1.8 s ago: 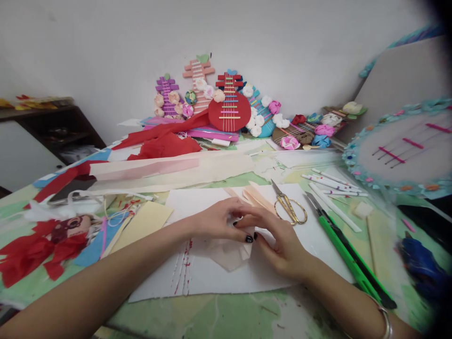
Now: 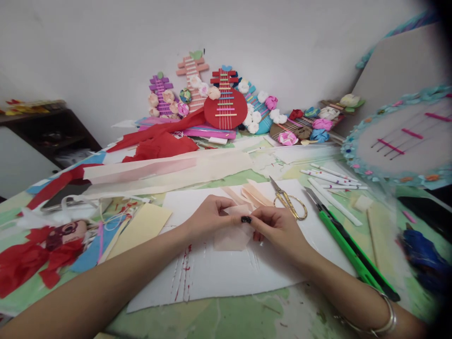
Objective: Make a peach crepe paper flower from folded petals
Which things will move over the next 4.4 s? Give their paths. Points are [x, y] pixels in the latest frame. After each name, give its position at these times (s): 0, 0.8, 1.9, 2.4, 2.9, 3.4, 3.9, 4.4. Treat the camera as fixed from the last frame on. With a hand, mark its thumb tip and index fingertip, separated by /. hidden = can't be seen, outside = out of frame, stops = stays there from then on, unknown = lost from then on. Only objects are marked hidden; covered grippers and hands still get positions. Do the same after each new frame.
peach crepe paper piece: [234, 231] [234, 235] [234, 240] [236, 240] [236, 242] [233, 239] [229, 235] [226, 237]
left hand: [249, 217]/[239, 223] [245, 217]/[233, 226] [246, 225]/[241, 231] [246, 217]/[244, 229] [249, 221]/[244, 231] [245, 229]/[244, 227] [237, 214]/[240, 213] [235, 213]/[241, 195]
right hand: [248, 218]/[248, 229] [247, 223]/[248, 230] [249, 217]/[246, 222] [251, 215]/[251, 224] [250, 217]/[247, 218] [254, 221]/[248, 215] [261, 232]/[245, 223] [251, 227]/[240, 233]

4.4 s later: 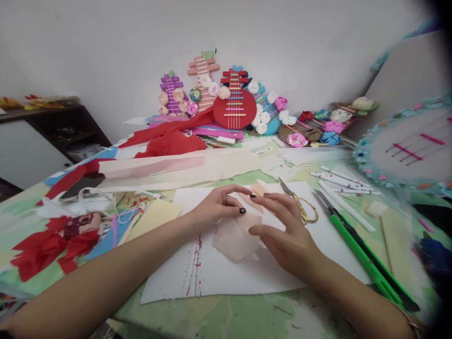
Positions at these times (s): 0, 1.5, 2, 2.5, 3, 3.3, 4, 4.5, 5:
peach crepe paper piece: [237, 236] [236, 226] [237, 226] [239, 223] stops
left hand: [247, 212]/[252, 195] [227, 242]/[223, 251] [225, 240]/[222, 247] [223, 230]/[224, 234] [223, 231]/[223, 237] [222, 229]/[223, 235] stops

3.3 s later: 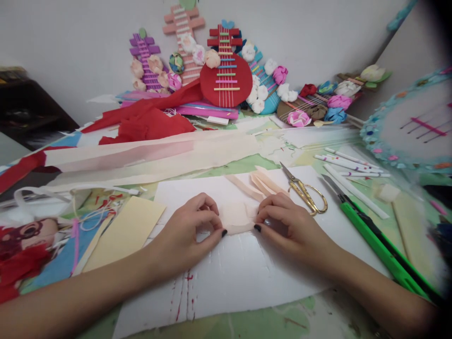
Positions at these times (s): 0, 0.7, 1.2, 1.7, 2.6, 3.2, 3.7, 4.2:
left hand: [217, 229]/[219, 235] [218, 227]/[216, 235] [218, 227]/[216, 234] [219, 226]/[215, 235] [218, 227]/[230, 232] [232, 266]/[236, 239] [240, 285]/[244, 231] [241, 286]/[243, 231]
right hand: [263, 225]/[259, 230] [261, 222]/[260, 227] [260, 221]/[260, 228] [260, 220]/[260, 227] [263, 224]/[250, 224] [260, 232]/[249, 233] [261, 232]/[251, 234] [255, 240]/[248, 238]

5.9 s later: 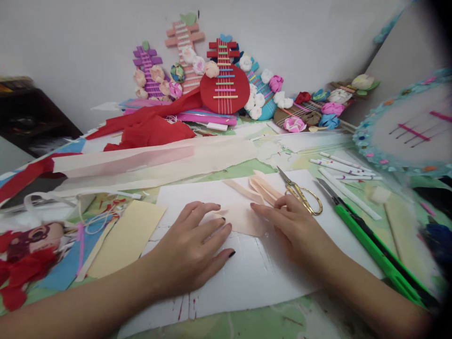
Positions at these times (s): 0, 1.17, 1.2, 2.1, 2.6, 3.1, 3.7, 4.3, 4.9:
peach crepe paper piece: [242, 220] [236, 227] [236, 225] [242, 229] [241, 229] [239, 229] [239, 227] [238, 227] [238, 223]
left hand: [227, 247]/[235, 232] [215, 240]/[237, 210] [215, 237]/[236, 208] [230, 245]/[235, 241] [227, 235]/[232, 239] [226, 229]/[227, 226] [219, 234]/[229, 238] [221, 239]/[232, 240] [218, 231]/[221, 236]
right hand: [277, 221]/[252, 206] [264, 225]/[248, 226] [263, 226]/[247, 226] [265, 220]/[251, 222] [250, 244]/[249, 220] [260, 222]/[248, 221] [260, 226]/[250, 227] [262, 225]/[254, 229] [261, 224]/[255, 228]

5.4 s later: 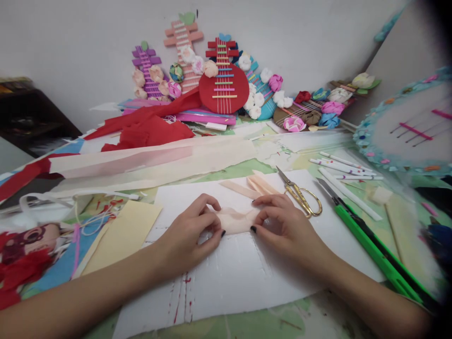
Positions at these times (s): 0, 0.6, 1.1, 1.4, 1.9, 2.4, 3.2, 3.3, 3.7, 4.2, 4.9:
peach crepe paper piece: [237, 221] [236, 222] [236, 221] [236, 221] [236, 221] [237, 222] [236, 221] [236, 222] [237, 222] [238, 224] [231, 229]
left hand: [217, 229]/[218, 235] [216, 230]/[218, 236] [217, 232]/[219, 236] [216, 232]/[218, 236] [218, 231]/[218, 235] [215, 232]/[230, 237] [232, 273]/[237, 239] [232, 275]/[237, 238] [231, 276]/[240, 236] [229, 267]/[234, 241] [220, 235]/[216, 230]
right hand: [260, 226]/[257, 229] [258, 226]/[255, 230] [259, 225]/[257, 231] [257, 223]/[255, 230] [257, 224]/[255, 230] [260, 225]/[255, 225] [258, 241]/[246, 246] [260, 242]/[246, 242] [257, 248]/[246, 239] [262, 250]/[251, 235] [245, 232]/[239, 217]

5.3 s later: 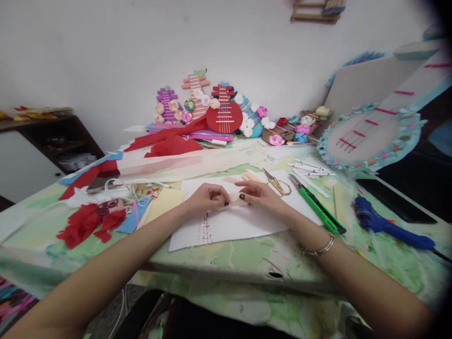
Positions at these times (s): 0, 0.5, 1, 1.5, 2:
left hand: [227, 204]/[227, 202] [228, 202]/[229, 196] [228, 203]/[230, 197] [226, 195]/[226, 186] [229, 197]/[228, 186]
right hand: [241, 197]/[235, 186] [239, 195]/[238, 201] [239, 196]/[240, 200] [244, 194]/[247, 186] [243, 193]/[243, 188]

